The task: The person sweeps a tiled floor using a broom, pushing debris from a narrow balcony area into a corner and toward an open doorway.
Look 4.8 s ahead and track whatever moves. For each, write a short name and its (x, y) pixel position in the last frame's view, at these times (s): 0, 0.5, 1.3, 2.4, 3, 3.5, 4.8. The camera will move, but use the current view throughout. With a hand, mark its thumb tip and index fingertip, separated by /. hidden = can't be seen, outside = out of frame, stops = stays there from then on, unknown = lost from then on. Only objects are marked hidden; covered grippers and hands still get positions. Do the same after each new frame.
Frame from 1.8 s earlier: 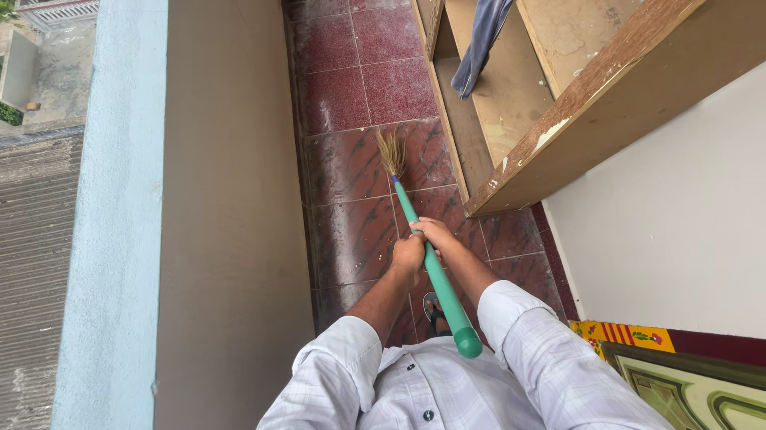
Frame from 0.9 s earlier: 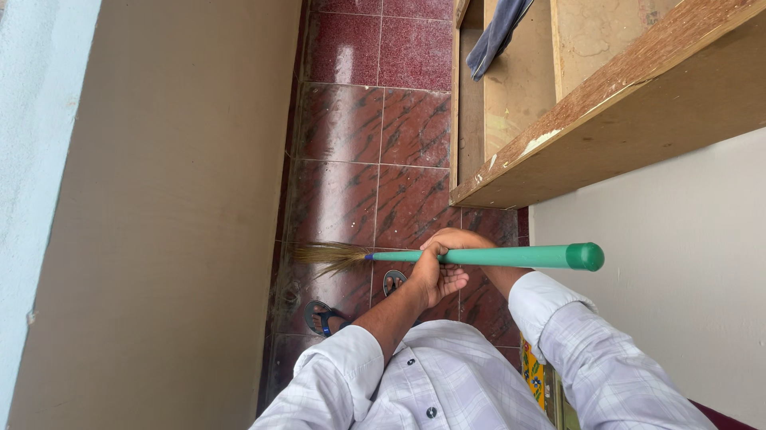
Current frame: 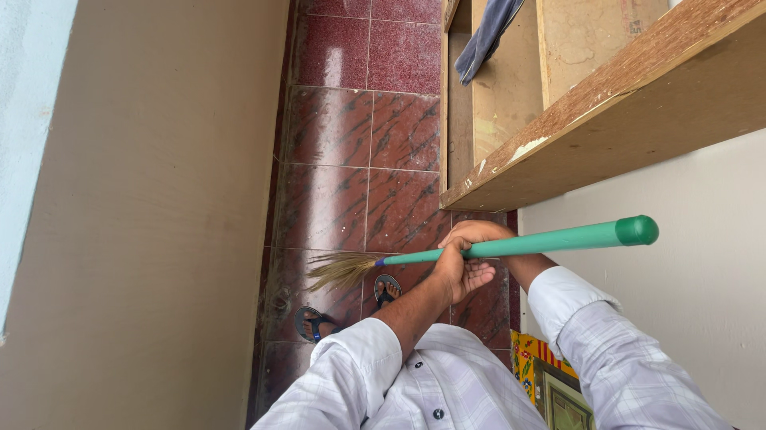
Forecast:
grass broom with green handle: (474, 251) (481, 236) (481, 227) (425, 213) (423, 214) (383, 164) (311, 194)
left hand: (467, 246)/(483, 258) (478, 233)/(490, 242) (476, 222)/(487, 231) (419, 207)/(432, 214) (418, 206)/(430, 211) (387, 162)/(394, 168) (315, 192)/(308, 202)
right hand: (449, 242)/(445, 247) (462, 227)/(448, 213) (462, 215)/(454, 208) (404, 203)/(394, 188) (404, 206)/(400, 200) (377, 153)/(383, 160) (317, 179)/(313, 187)

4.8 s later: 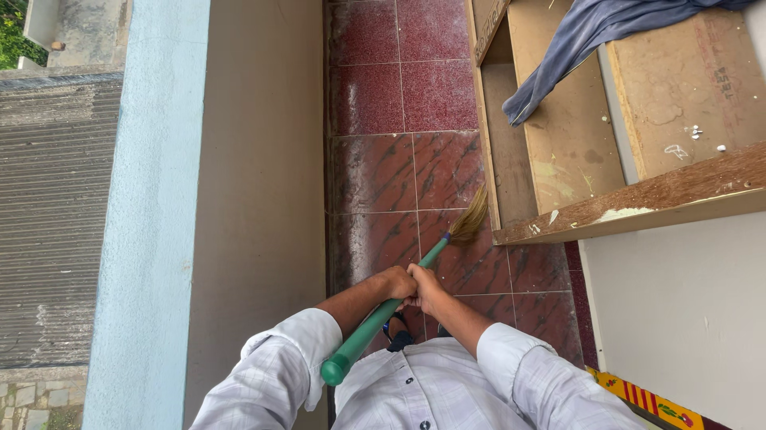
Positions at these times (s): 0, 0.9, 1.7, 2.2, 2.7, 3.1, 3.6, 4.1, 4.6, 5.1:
grass broom with green handle: (407, 287) (408, 254) (449, 156) (498, 154) (522, 129) (547, 107) (549, 96) (553, 105) (545, 97) (510, 111)
left hand: (414, 288)/(408, 298) (414, 261)/(410, 269) (451, 140)/(458, 148) (490, 136)/(508, 152) (522, 113)/(528, 127) (543, 89)/(547, 109) (548, 77)/(555, 92) (550, 88)/(559, 102) (542, 76)/(548, 91) (502, 95)/(514, 107)
right hand: (408, 269)/(404, 276) (411, 242)/(407, 247) (428, 137)/(430, 128) (458, 167)/(448, 174) (491, 128)/(481, 131) (505, 124)/(489, 131) (513, 100)/(502, 102) (515, 120)/(502, 127) (502, 102)/(487, 102) (469, 129)/(463, 136)

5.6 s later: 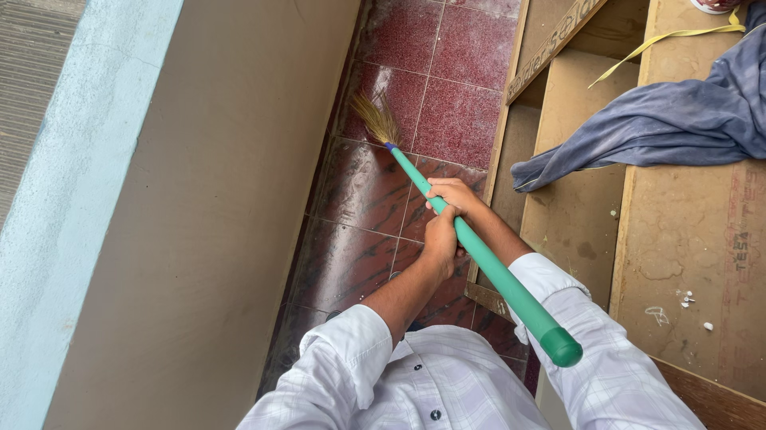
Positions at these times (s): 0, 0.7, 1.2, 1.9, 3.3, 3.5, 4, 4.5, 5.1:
grass broom with green handle: (457, 226) (452, 234) (460, 235) (427, 219) (386, 213) (383, 224) (363, 201) (354, 209) (347, 182)
left hand: (457, 209)/(462, 224) (446, 222)/(454, 238) (454, 225)/(464, 243) (437, 210)/(438, 212) (388, 237)/(380, 234) (379, 242)/(376, 244) (367, 214)/(361, 221) (351, 220)/(339, 223) (348, 190)/(332, 193)
right hand: (431, 192)/(426, 180) (420, 216)/(420, 221) (425, 225)/(429, 233) (416, 187)/(415, 181) (385, 204)/(389, 203) (385, 214)/(392, 211) (367, 189)/(369, 190) (358, 204)/(357, 206) (358, 175)/(360, 177)

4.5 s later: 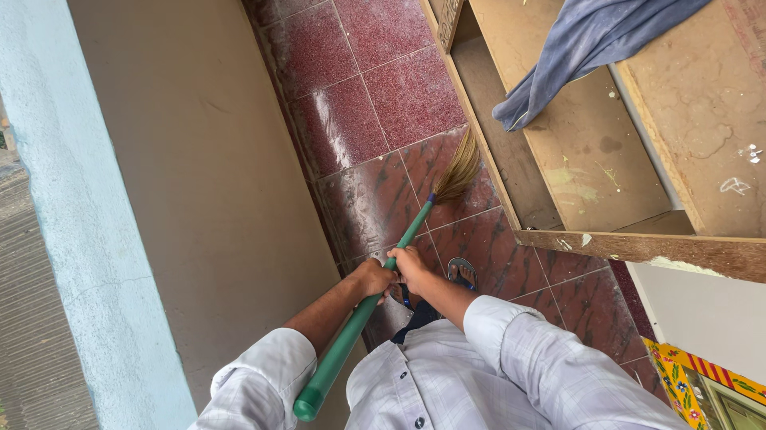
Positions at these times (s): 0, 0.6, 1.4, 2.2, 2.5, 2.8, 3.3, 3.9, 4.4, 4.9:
grass broom with green handle: (391, 262) (372, 245) (369, 224) (374, 196) (371, 173) (380, 146) (384, 138) (396, 121) (403, 111) (468, 71)
left hand: (397, 276)/(389, 286) (380, 257)/(367, 267) (377, 235)/(364, 248) (383, 205)/(370, 214) (378, 179)/(370, 191) (389, 152)/(383, 161) (393, 143)/(394, 153) (402, 125)/(403, 135) (398, 83)/(401, 93) (452, 41)/(466, 78)
right hand: (390, 252)/(390, 253) (375, 229)/(378, 229) (372, 213)/(371, 215) (375, 184)/(374, 189) (369, 165)/(369, 167) (380, 134)/(382, 135) (382, 132)/(382, 135) (395, 117)/(397, 122) (380, 87)/(388, 75) (422, 95)/(404, 97)

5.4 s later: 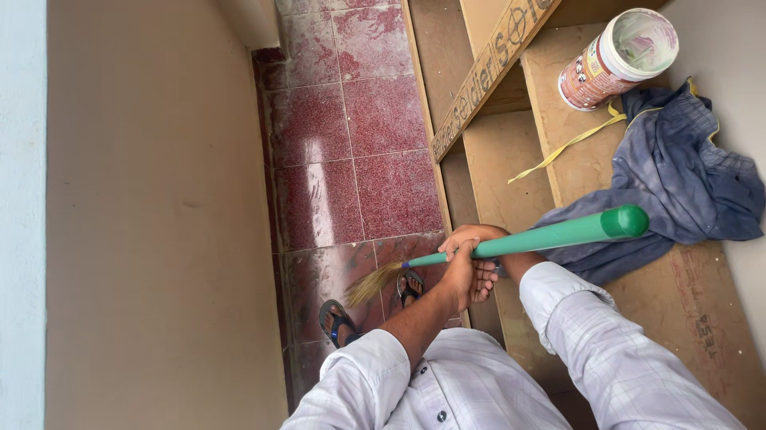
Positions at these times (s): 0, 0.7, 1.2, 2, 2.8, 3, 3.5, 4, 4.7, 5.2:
grass broom with green handle: (481, 250) (481, 208) (461, 212) (433, 223) (425, 224) (422, 209) (434, 203) (427, 184) (397, 182) (388, 158)
left hand: (475, 237)/(490, 266) (465, 200)/(495, 223) (439, 202)/(465, 213) (411, 217)/(437, 221) (404, 221)/(429, 226) (404, 203)/(428, 212) (416, 199)/(441, 208) (406, 175)/(430, 181) (368, 180)/(397, 183) (363, 151)/(391, 160)
right hand: (451, 255)/(443, 254) (449, 220)/(437, 221) (430, 209)/(422, 206) (405, 223)/(404, 223) (399, 231)/(400, 230) (399, 209)/(393, 205) (411, 205)/(407, 205) (403, 180)/(401, 181) (367, 192)/(367, 195) (359, 155)/(355, 156)

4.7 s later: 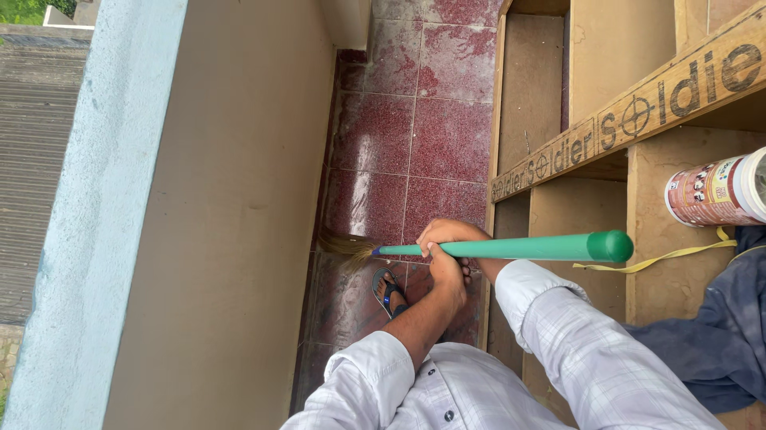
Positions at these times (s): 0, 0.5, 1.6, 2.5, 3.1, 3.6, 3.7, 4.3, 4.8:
grass broom with green handle: (457, 250) (455, 227) (441, 213) (410, 222) (397, 195) (407, 215) (400, 212) (397, 177) (390, 174)
left hand: (429, 243)/(458, 255) (431, 214)/(458, 231) (451, 205)/(450, 219) (408, 248)/(408, 251) (398, 221)/(395, 224) (415, 227)/(410, 236) (408, 225)/(405, 234) (401, 198)/(399, 197) (399, 184)/(397, 185)
right hand: (423, 249)/(422, 250) (427, 217)/(421, 213) (443, 191)/(443, 192) (407, 220)/(412, 217) (391, 198)/(394, 198) (399, 213)/(397, 225) (390, 214)/(388, 225) (392, 176)/(402, 180) (385, 170)/(392, 173)

